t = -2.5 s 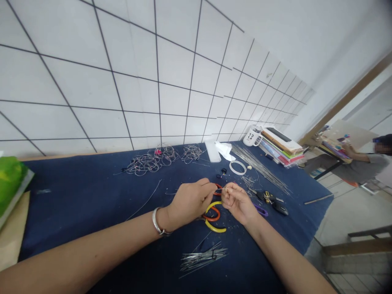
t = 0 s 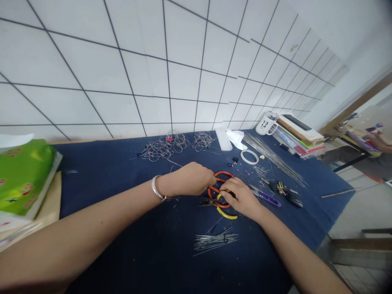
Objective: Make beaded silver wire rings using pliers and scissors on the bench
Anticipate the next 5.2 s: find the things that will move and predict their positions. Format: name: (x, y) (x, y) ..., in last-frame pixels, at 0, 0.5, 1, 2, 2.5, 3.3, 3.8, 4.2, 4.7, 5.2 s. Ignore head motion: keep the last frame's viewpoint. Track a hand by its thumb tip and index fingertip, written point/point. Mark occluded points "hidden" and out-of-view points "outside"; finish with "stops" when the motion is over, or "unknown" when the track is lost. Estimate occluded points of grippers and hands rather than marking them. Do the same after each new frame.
thin silver wire: (191, 171) (192, 171) (192, 171) (193, 171) (193, 170) (193, 170) (194, 172) (200, 176) (204, 172) (206, 181)
left hand: (209, 184)/(205, 187) (209, 184)/(205, 188) (209, 185)/(204, 188) (209, 184)/(204, 188) (209, 185)/(204, 188) (208, 186)/(204, 189) (208, 184)/(209, 189) (208, 185)/(211, 188) (226, 174)/(235, 169) (226, 171)/(224, 176)
right hand: (224, 193)/(221, 193) (225, 193)/(222, 193) (224, 193)/(222, 193) (224, 193)/(222, 193) (224, 193)/(222, 193) (224, 193)/(221, 193) (224, 193)/(222, 193) (225, 193)/(222, 193) (237, 186)/(233, 186) (246, 167)/(244, 168)

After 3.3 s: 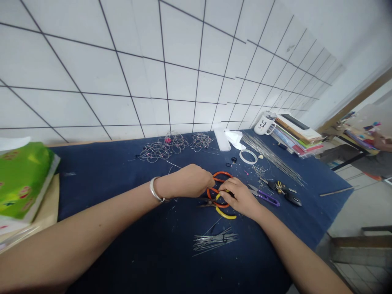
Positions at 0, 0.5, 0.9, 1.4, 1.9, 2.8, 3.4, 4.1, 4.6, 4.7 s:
thin silver wire: (191, 171) (193, 172) (198, 176) (202, 172) (205, 181) (201, 183) (201, 182) (207, 185) stops
tiny bead: hidden hidden hidden hidden hidden hidden (240, 165) (235, 179) stops
left hand: (207, 186)/(203, 190) (206, 184)/(207, 189) (207, 185)/(209, 188) (224, 174)/(233, 169) (224, 171)/(222, 176) (219, 174)/(221, 176) (221, 176)/(223, 179) (223, 181)/(226, 185) stops
right hand: (223, 193)/(220, 193) (223, 193)/(221, 193) (223, 193)/(220, 193) (235, 186)/(231, 185) (244, 167)/(242, 168) (234, 162)/(234, 164) (242, 166)/(239, 167) (239, 176)/(237, 178) stops

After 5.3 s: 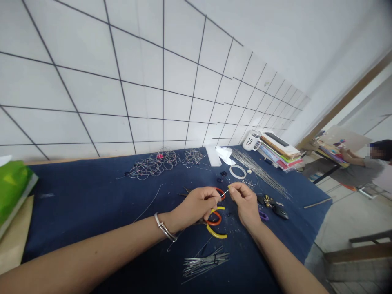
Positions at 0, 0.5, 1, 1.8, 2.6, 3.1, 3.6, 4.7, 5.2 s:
tiny bead: hidden hidden hidden hidden hidden hidden (227, 177) (222, 186) (222, 185)
left hand: (218, 201)/(219, 206) (218, 201)/(220, 206) (219, 201)/(220, 205) (218, 193)/(223, 192) (209, 184)/(215, 189) (210, 186)/(215, 190) (211, 187)/(216, 192) (217, 194)/(218, 200) (216, 194)/(218, 200)
right hand: (232, 189)/(230, 189) (231, 191)/(229, 191) (231, 191)/(228, 192) (239, 185)/(236, 182) (224, 178)/(224, 178) (222, 177)/(222, 178) (230, 178)/(229, 181) (226, 185)/(224, 186) (226, 185)/(224, 186)

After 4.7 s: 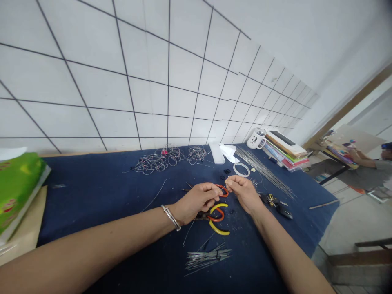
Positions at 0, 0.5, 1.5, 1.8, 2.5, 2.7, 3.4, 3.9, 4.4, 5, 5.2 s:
thin silver wire: (200, 210) (201, 209) (202, 211) (202, 211) (201, 213) (201, 212) (202, 208) (201, 215) stops

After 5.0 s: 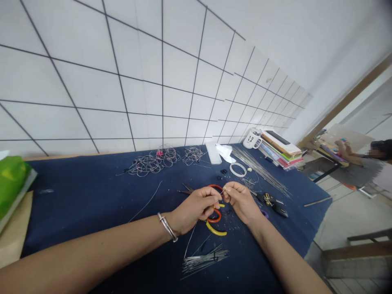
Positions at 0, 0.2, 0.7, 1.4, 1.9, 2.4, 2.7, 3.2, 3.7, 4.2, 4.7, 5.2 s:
thin silver wire: (198, 220) (198, 220) (192, 210) (191, 209) (192, 209) (193, 208) (194, 208) (193, 210) (193, 210) (191, 211) (196, 213) (197, 219)
left hand: (220, 198)/(220, 203) (220, 197)/(219, 205) (215, 193)/(214, 195) (211, 191)/(212, 193) (212, 191)/(213, 192) (210, 190)/(211, 190) (210, 190)/(211, 190) (213, 190)/(212, 190) (212, 190)/(212, 191) (214, 191)/(213, 192) (217, 195)/(219, 196) (221, 198)/(223, 201)
right hand: (229, 189)/(226, 190) (227, 189)/(225, 191) (220, 199)/(217, 202) (216, 201)/(214, 202) (215, 203)/(216, 205) (215, 204)/(215, 208) (214, 201)/(214, 204) (219, 202)/(217, 203) (224, 202)/(222, 203) (222, 195)/(222, 197) (229, 186)/(229, 188) (229, 188)/(229, 191)

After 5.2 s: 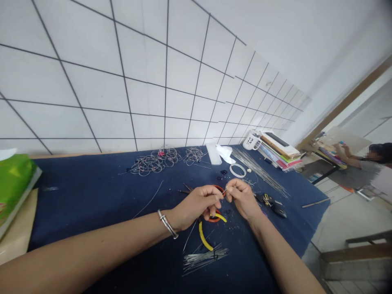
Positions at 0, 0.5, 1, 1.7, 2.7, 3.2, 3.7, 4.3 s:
thin silver wire: (198, 217) (196, 218) (199, 214) (201, 211) (201, 210) (201, 203) stops
left hand: (221, 197)/(223, 200) (218, 199)/(222, 200) (219, 199)/(221, 201) (220, 201)/(223, 205) (217, 202)/(224, 204) (215, 196)/(220, 201) (213, 198)/(215, 201) (212, 199)/(213, 201)
right hand: (229, 188)/(229, 191) (229, 190)/(228, 192) (231, 192)/(232, 195) (234, 191)/(235, 195) (235, 195)/(233, 198) (235, 197)/(232, 196) (233, 199)/(229, 198) (233, 199)/(230, 198)

